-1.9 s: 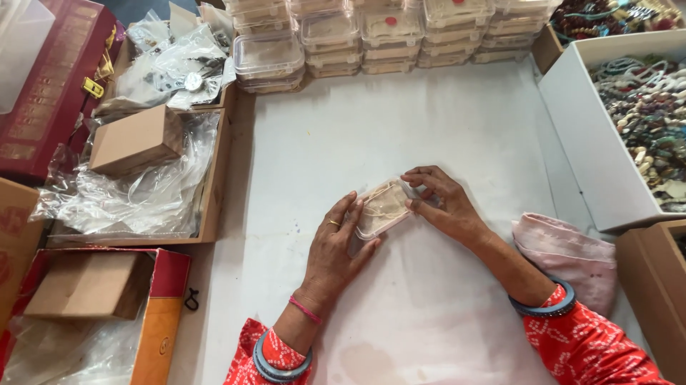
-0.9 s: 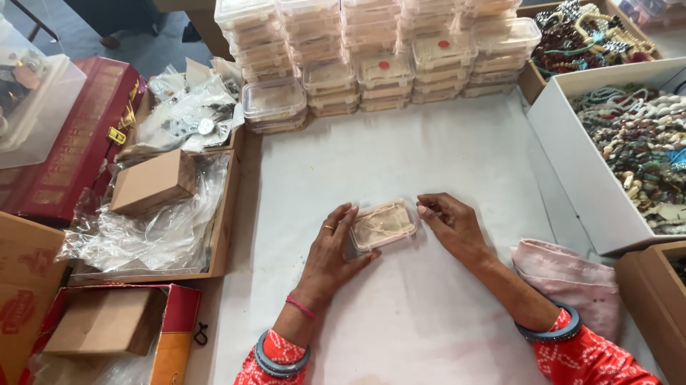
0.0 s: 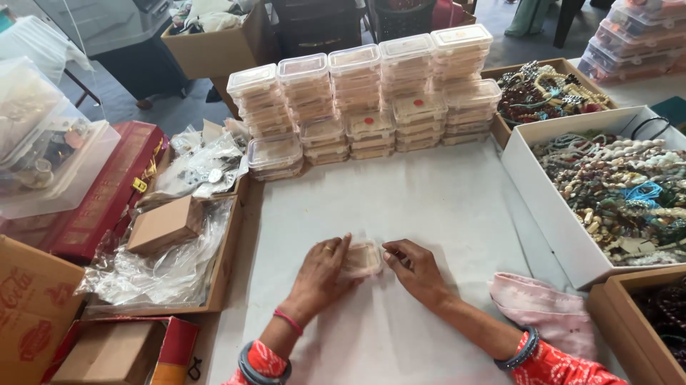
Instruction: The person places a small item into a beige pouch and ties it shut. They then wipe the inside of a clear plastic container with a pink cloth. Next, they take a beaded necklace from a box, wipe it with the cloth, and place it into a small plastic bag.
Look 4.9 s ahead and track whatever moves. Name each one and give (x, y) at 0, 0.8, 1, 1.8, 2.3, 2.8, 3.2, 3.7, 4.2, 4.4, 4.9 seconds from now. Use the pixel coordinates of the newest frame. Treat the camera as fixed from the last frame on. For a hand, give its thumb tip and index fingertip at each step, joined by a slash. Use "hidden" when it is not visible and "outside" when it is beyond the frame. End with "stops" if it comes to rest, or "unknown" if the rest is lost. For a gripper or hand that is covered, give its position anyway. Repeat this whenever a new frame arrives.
small clear plastic container with beige pouch: (359, 260) (368, 113) (371, 112) (361, 117) stops
left hand: (355, 275)/(342, 230) (369, 132)/(365, 95) (367, 129)/(354, 94) (359, 217)/(347, 193) (357, 277)/(351, 250) (355, 279)/(351, 253) (353, 284)/(349, 255) (351, 280)/(345, 253) (353, 282)/(348, 254) (353, 281)/(347, 254) (355, 276)/(351, 249)
right hand: (386, 254)/(385, 248) (389, 256)/(384, 247) (389, 255)/(385, 247) (390, 259)/(386, 253) (403, 313)/(400, 304) outside outside outside outside outside outside

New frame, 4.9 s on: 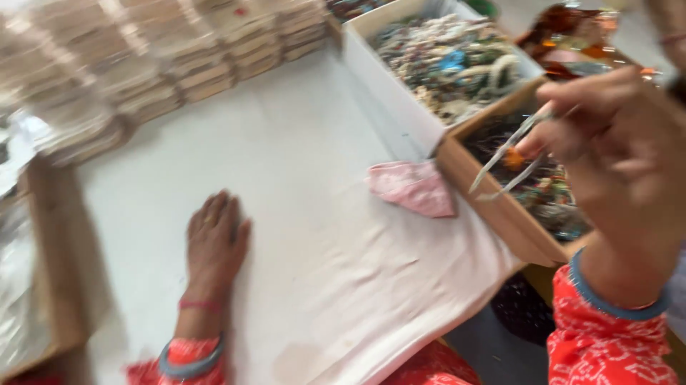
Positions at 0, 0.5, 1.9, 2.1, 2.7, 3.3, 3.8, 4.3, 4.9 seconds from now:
dark grey-green beaded necklace: (512, 155) (271, 195) (269, 203) (270, 193) (261, 221) (271, 205) (278, 196) (273, 210) (287, 188)
pink cloth: (413, 187) (413, 187) (306, 147) (257, 225) (272, 202) (301, 163) (311, 140) (289, 193) (314, 150)
left hand: (246, 222)/(232, 198) (204, 213)/(201, 196) (251, 264)/(252, 252) (248, 263)/(249, 256) (241, 264)/(245, 252) (239, 265)/(241, 255) (296, 210)/(286, 194) (290, 243)/(277, 213) (287, 245)/(273, 216)
right hand: (543, 127)/(551, 107) (359, 157)/(357, 134) (309, 160)/(285, 149) (272, 217)/(245, 226) (285, 199)/(257, 201) (308, 165)/(287, 161) (330, 141)/(308, 134) (301, 180)/(290, 183) (322, 152)/(303, 152)

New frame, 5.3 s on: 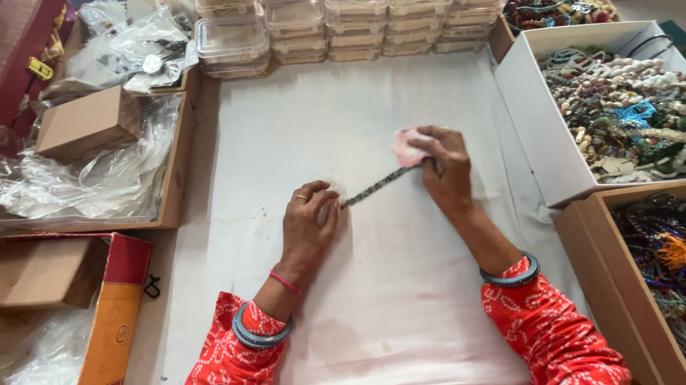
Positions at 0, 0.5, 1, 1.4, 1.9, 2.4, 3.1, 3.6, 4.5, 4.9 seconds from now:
dark grey-green beaded necklace: (379, 185) (382, 184) (375, 193) (402, 176) (413, 178) (395, 249) (394, 153) (385, 164) (371, 201) (377, 197)
pink cloth: (412, 147) (413, 160) (399, 168) (450, 133) (445, 139) (445, 139) (438, 139) (364, 198) (401, 163) (414, 162)
left hand: (338, 204)/(337, 198) (345, 214)/(348, 209) (345, 216)/(347, 210) (351, 211)/(346, 206) (374, 209)/(373, 200) (425, 185)/(433, 170) (392, 219)/(386, 184) (355, 246)/(349, 233) (347, 241)/(346, 230) (346, 239)/(349, 232)
right hand: (436, 155)/(415, 137) (414, 172)/(404, 159) (408, 173)/(397, 158) (472, 144)/(457, 127) (467, 149)/(451, 131) (466, 150)/(450, 133) (461, 147)/(444, 131) (384, 202)/(357, 195) (415, 176)/(396, 159) (420, 173)/(407, 158)

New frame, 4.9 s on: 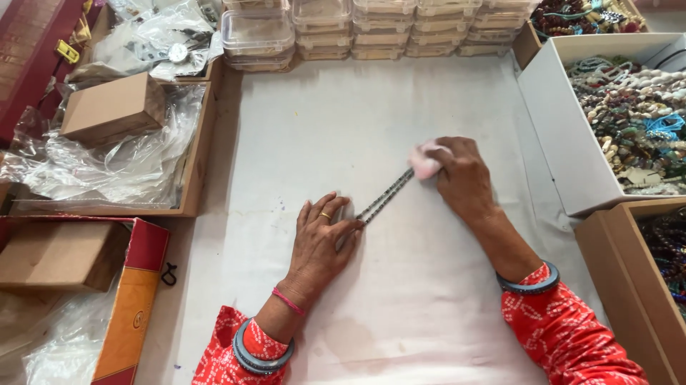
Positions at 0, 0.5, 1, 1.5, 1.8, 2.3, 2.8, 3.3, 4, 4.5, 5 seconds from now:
dark grey-green beaded necklace: (388, 195) (388, 195) (382, 199) (373, 208) (414, 169) (388, 201) (417, 170) (400, 193) (399, 183) (364, 210) (378, 192)
pink cloth: (427, 160) (420, 157) (414, 161) (396, 185) (377, 201) (456, 146) (448, 149) (448, 149) (455, 141) (384, 191) (412, 168)
left hand: (355, 235)/(359, 228) (355, 235)/(355, 229) (354, 235)/(346, 234) (353, 236)/(346, 233) (352, 237)/(349, 229) (356, 217)/(346, 219) (413, 167)/(409, 161) (428, 144)/(425, 139) (348, 234)/(354, 211) (356, 237)/(354, 219) (355, 242)/(356, 228)
right hand: (432, 172)/(420, 156) (433, 168)/(415, 152) (426, 172)/(408, 158) (395, 201)/(394, 181) (383, 212)/(378, 194) (476, 149)/(458, 137) (469, 154)/(452, 140) (467, 151)/(452, 141) (475, 150)/(460, 133) (397, 205)/(382, 193) (416, 183)/(404, 165)

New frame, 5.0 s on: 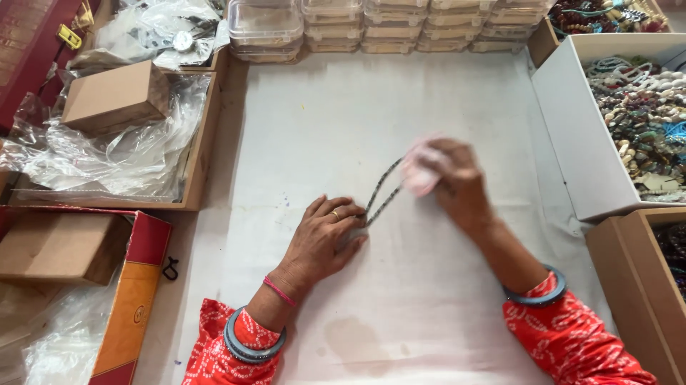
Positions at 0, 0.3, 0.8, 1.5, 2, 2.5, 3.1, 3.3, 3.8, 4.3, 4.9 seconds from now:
dark grey-green beaded necklace: (386, 189) (385, 200) (426, 163) (401, 195) (382, 208) (370, 214) (383, 206) (403, 196) (432, 172) (412, 185) (408, 186)
pink cloth: (422, 167) (414, 176) (391, 194) (438, 168) (407, 185) (389, 195) (413, 177) (488, 144) (474, 149) (473, 150) (489, 139)
left hand: (360, 239)/(362, 225) (358, 240)/(360, 231) (362, 242)/(368, 223) (363, 242)/(368, 225) (362, 242)/(367, 224) (361, 241)/(366, 225) (358, 237)/(360, 227) (360, 230)/(359, 223) (427, 169)/(422, 167) (451, 126)/(450, 118) (358, 228)/(365, 206)
right hand: (425, 183)/(415, 163) (418, 187)/(406, 168) (400, 207)/(386, 188) (425, 189)/(429, 166) (405, 200)/(404, 179) (397, 213)/(388, 191) (410, 194)/(411, 172) (483, 150)/(483, 136) (490, 154)/(475, 140) (490, 153)/(476, 141) (503, 150)/(495, 131)

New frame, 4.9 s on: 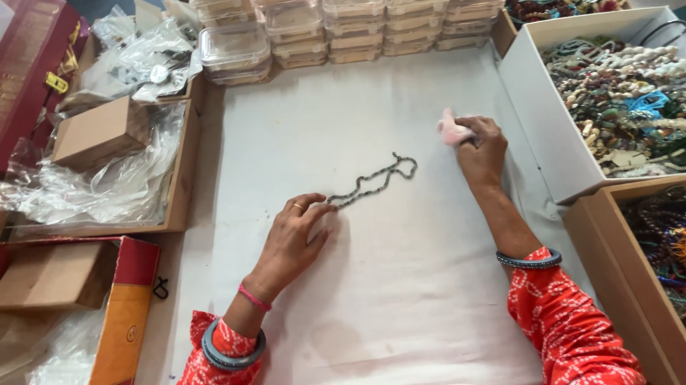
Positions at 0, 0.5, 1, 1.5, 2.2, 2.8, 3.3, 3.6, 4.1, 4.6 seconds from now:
dark grey-green beaded necklace: (372, 183) (344, 212) (361, 204) (370, 194) (353, 211) (388, 174) (367, 196) (382, 186) (374, 182) (375, 188)
pink cloth: (453, 129) (365, 185) (388, 167) (410, 157) (366, 184) (349, 203) (438, 141) (430, 145) stops
left hand: (329, 228)/(333, 207) (346, 242)/(343, 225) (342, 242)/(345, 225) (341, 240)/(346, 223) (342, 242)/(344, 225) (340, 241)/(344, 221) (329, 217)/(322, 220) (369, 195)/(361, 189) (393, 128)/(387, 124) (341, 233)/(344, 214)
right hand: (468, 138)/(458, 121) (382, 188)/(369, 172) (388, 183)/(382, 163) (410, 168)/(403, 150) (394, 184)/(374, 171) (373, 202)/(355, 198) (461, 147)/(443, 132) (452, 151)/(434, 139) stops

